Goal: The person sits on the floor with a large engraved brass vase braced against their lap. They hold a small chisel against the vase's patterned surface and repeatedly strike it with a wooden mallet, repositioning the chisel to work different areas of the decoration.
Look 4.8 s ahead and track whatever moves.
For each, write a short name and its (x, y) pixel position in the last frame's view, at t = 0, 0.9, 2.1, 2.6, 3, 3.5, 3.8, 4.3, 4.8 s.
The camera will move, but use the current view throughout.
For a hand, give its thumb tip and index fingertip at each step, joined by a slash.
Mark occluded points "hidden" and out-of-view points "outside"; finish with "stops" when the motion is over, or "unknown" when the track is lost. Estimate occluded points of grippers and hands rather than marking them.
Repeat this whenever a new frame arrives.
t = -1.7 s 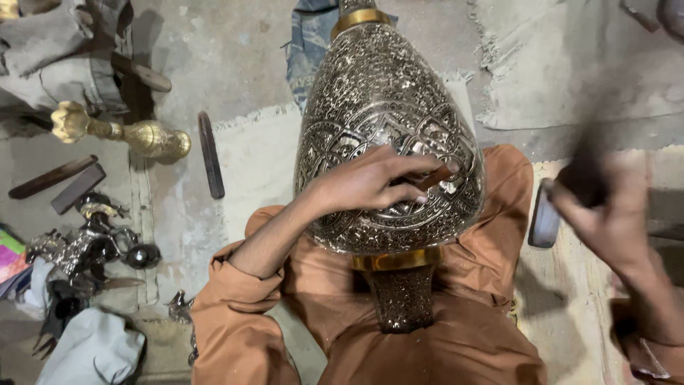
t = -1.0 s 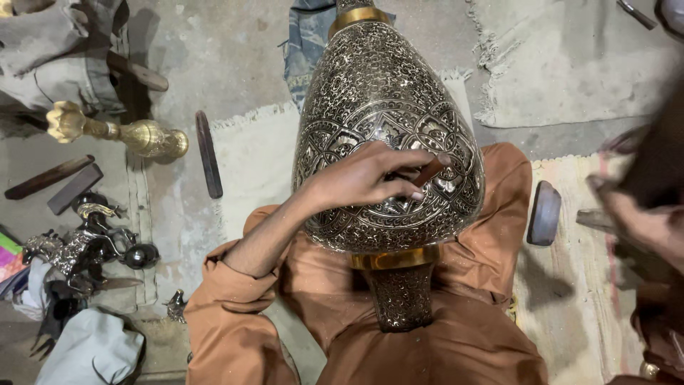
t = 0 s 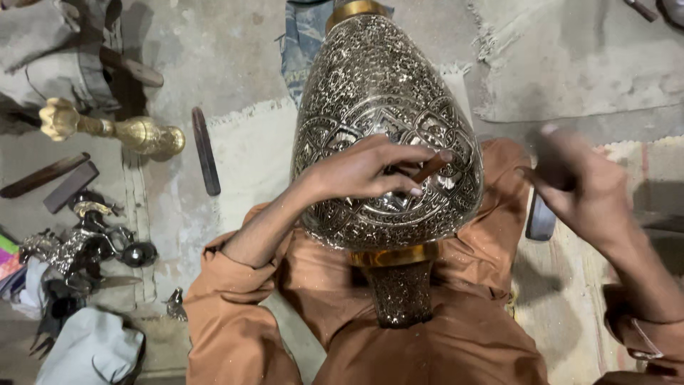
dark wooden mallet stick: (556, 163) (587, 146) (647, 111) (647, 117) (627, 144) (639, 145) (622, 131) (548, 159) (505, 157)
small reddish-brown chisel: (429, 169) (439, 171) (441, 170) (442, 166) (440, 166) (439, 162) (436, 162) (437, 165) (437, 169)
left hand: (419, 195)/(443, 162) (427, 197)/(462, 165) (424, 200)/(463, 166) (423, 194)/(460, 159) (425, 196)/(457, 163) (422, 192)/(456, 158) (419, 192)/(448, 160) (423, 192)/(454, 160) (421, 194)/(449, 172)
right hand: (529, 173)/(566, 133) (538, 180)/(578, 148) (579, 175)/(616, 167) (559, 163)/(602, 129) (556, 168)/(620, 115) (564, 156)/(605, 141) (543, 169)/(580, 129) (524, 177)/(554, 150) (531, 182)/(558, 139)

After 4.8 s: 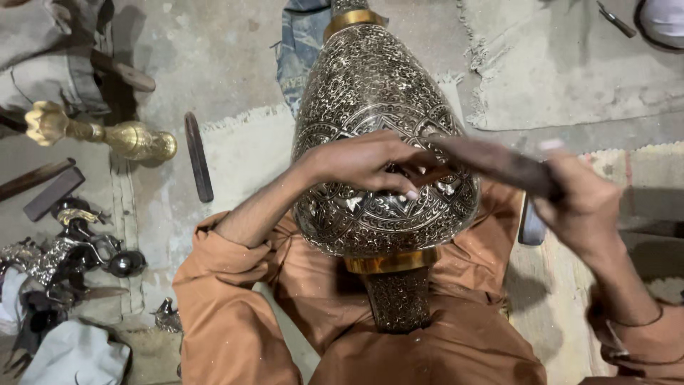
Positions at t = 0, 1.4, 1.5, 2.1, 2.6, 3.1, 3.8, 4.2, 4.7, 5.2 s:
dark wooden mallet stick: (497, 164) (615, 168) (483, 171) (483, 165) (613, 166) (559, 157) (518, 133) (508, 139) (475, 153) (592, 103)
small reddish-brown chisel: (432, 175) (431, 177) (428, 179) (427, 176) (427, 174) (423, 172) (403, 149) (393, 173) (406, 184) (403, 185)
left hand: (417, 201)/(444, 179) (410, 200)/(447, 175) (412, 201)/(450, 176) (405, 202)/(442, 172) (405, 199)/(436, 175) (404, 195)/(428, 176) (401, 176)/(423, 141) (397, 198)/(403, 157) (406, 202)/(412, 173) (405, 203)/(410, 174)
right hand: (522, 189)/(548, 146) (541, 179)/(587, 145) (533, 193)/(552, 163) (528, 194)/(548, 179) (549, 168)/(567, 168) (539, 170)/(558, 156) (531, 188)/(554, 149) (545, 184)/(563, 144) (538, 181)/(526, 140) (522, 175)/(540, 112)

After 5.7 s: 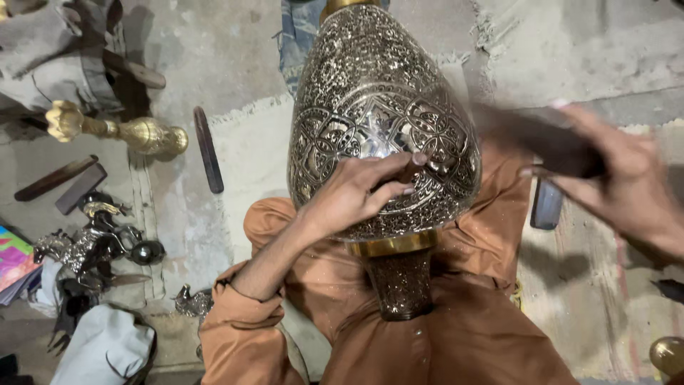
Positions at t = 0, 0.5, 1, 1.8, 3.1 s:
dark wooden mallet stick: (540, 141) (490, 152) (492, 136) (516, 153) (508, 162)
small reddish-brown chisel: (411, 168) (417, 173) (415, 167) (420, 168) (429, 170)
left hand: (406, 185)/(417, 158) (412, 188)/(428, 158) (410, 187)/(422, 156) (413, 189)/(418, 168) (412, 190)/(433, 164)
right hand: (542, 174)/(553, 135) (544, 180)/(563, 120) (544, 163)/(555, 124) (526, 177)/(543, 137) (515, 182)/(541, 150)

